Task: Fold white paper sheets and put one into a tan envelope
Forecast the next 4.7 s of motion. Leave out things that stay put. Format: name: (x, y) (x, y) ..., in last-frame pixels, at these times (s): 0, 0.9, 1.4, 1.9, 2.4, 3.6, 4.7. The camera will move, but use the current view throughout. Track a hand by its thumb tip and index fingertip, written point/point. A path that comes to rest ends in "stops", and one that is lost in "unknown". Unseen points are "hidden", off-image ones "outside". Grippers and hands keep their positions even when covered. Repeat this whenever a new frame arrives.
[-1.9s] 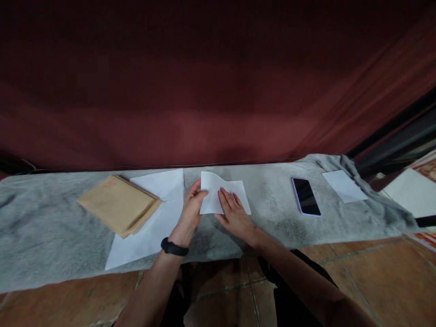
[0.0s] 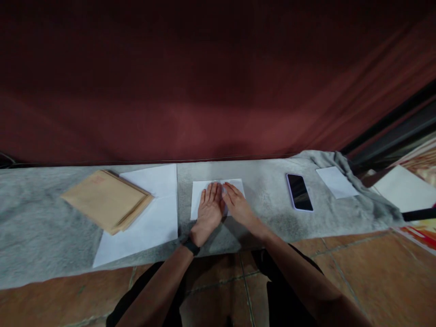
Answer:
left hand: (221, 201)/(221, 187) (210, 197)/(204, 184) (208, 200)/(200, 187) (217, 209)/(213, 195) (208, 205)/(200, 193) (211, 195)/(205, 183) (211, 206)/(204, 190)
right hand: (225, 195)/(221, 184) (225, 194)/(229, 182) (235, 193)/(240, 181) (222, 205)/(224, 191) (234, 199)/(238, 186) (223, 194)/(229, 181) (234, 197)/(237, 183)

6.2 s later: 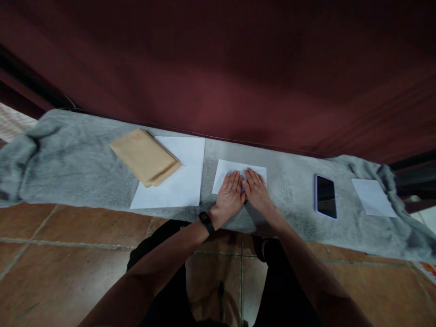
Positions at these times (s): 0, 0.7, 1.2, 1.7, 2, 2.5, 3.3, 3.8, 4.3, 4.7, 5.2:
folded white paper sheet: (240, 180) (239, 180) (241, 180) (241, 181) (241, 185) (246, 161) (247, 175) (247, 181) stops
left hand: (245, 194)/(242, 178) (239, 178)/(238, 166) (232, 176)/(229, 163) (235, 184)/(230, 169) (234, 186)/(231, 171) (234, 183)/(241, 167) (236, 196)/(245, 189) (226, 193)/(240, 190) (229, 199)/(243, 193) (241, 205)/(249, 200) (242, 206)/(250, 200)
right hand: (245, 183)/(244, 171) (244, 178)/(246, 167) (250, 177)/(256, 166) (256, 172)/(256, 165) (259, 175)/(259, 172) (262, 173)/(263, 175) (268, 177)/(263, 175) (264, 187)/(253, 184) (243, 188)/(238, 179) (239, 180)/(235, 172) (239, 172)/(239, 162)

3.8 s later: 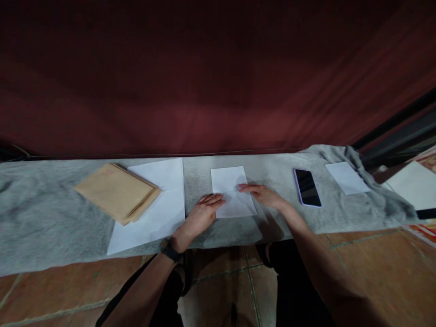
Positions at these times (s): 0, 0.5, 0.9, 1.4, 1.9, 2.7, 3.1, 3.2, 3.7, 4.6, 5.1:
folded white paper sheet: (232, 192) (232, 191) (231, 192) (231, 192) (231, 192) (231, 185) stops
left hand: (213, 209)/(227, 202) (218, 215)/(230, 204) (230, 218)/(237, 210) (231, 219)/(239, 210) (227, 217)/(237, 210) (215, 199)/(216, 203) (215, 190)/(213, 196) (215, 187)/(213, 194) (212, 187)/(213, 193) (212, 184)/(210, 186) (213, 184)/(210, 185)
right hand: (249, 193)/(238, 193) (229, 200)/(223, 191) (224, 192)/(219, 184) (223, 184)/(221, 174) (229, 192)/(226, 180) (251, 200)/(244, 198) (247, 187)/(247, 194) (247, 184)/(246, 191) (245, 184)/(245, 187) (243, 181)/(247, 180) (237, 184)/(235, 175)

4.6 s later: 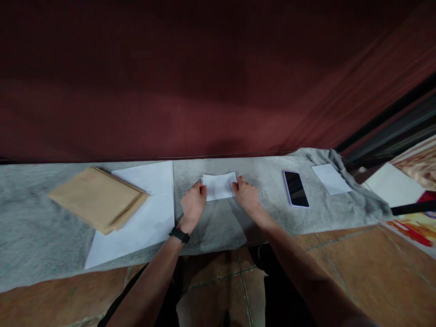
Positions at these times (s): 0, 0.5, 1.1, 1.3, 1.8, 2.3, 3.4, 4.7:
left hand: (203, 188)/(201, 189) (204, 188)/(202, 189) (225, 193)/(221, 182) (224, 196)/(218, 182) (212, 195)/(205, 182) (218, 196)/(218, 182) (207, 192)/(201, 180) (215, 201)/(216, 191)
right hand: (235, 184)/(239, 183) (229, 187)/(227, 179) (216, 200)/(215, 185) (220, 196)/(218, 183) (230, 190)/(231, 178) (226, 188)/(225, 178) (231, 188)/(234, 176) (236, 185)/(235, 178)

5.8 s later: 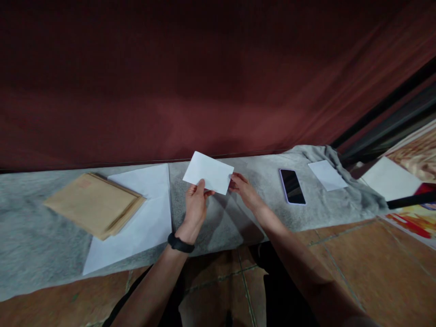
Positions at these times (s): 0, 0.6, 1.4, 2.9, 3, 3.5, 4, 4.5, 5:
folded white paper sheet: (208, 173) (214, 193) stops
left hand: (205, 180)/(207, 182) (201, 200)/(197, 187) (221, 196)/(215, 184) (215, 200)/(212, 186) (215, 200)/(209, 186) (206, 199)/(196, 186) (230, 222)/(227, 206) (233, 226)/(231, 212) (233, 216)/(233, 202)
right hand: (233, 176)/(229, 176) (230, 188)/(228, 181) (215, 204)/(211, 189) (219, 197)/(220, 184) (220, 197)/(222, 184) (226, 197)/(230, 183) (218, 204)/(212, 196) (207, 205)/(201, 197) (230, 182)/(221, 183)

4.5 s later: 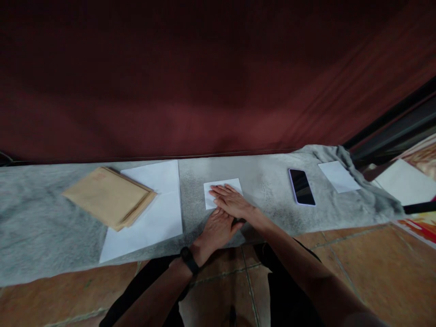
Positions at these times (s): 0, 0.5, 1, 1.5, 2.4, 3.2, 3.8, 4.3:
folded white paper sheet: (223, 193) (223, 193) (223, 194) (222, 192) (222, 193) (222, 194) (222, 194) (224, 184)
left hand: (241, 223)/(239, 209) (241, 214)/(241, 200) (235, 197)/(236, 185) (228, 193)/(227, 180) (222, 202)/(224, 188) (218, 203)/(215, 187) (209, 192)/(205, 184) (211, 187)/(211, 180)
right hand: (215, 202)/(209, 194) (239, 180)/(230, 181) (239, 194)/(232, 188) (235, 210)/(234, 195) (235, 191)/(235, 178) (228, 196)/(228, 182) (221, 209)/(226, 189) (229, 194)/(225, 182)

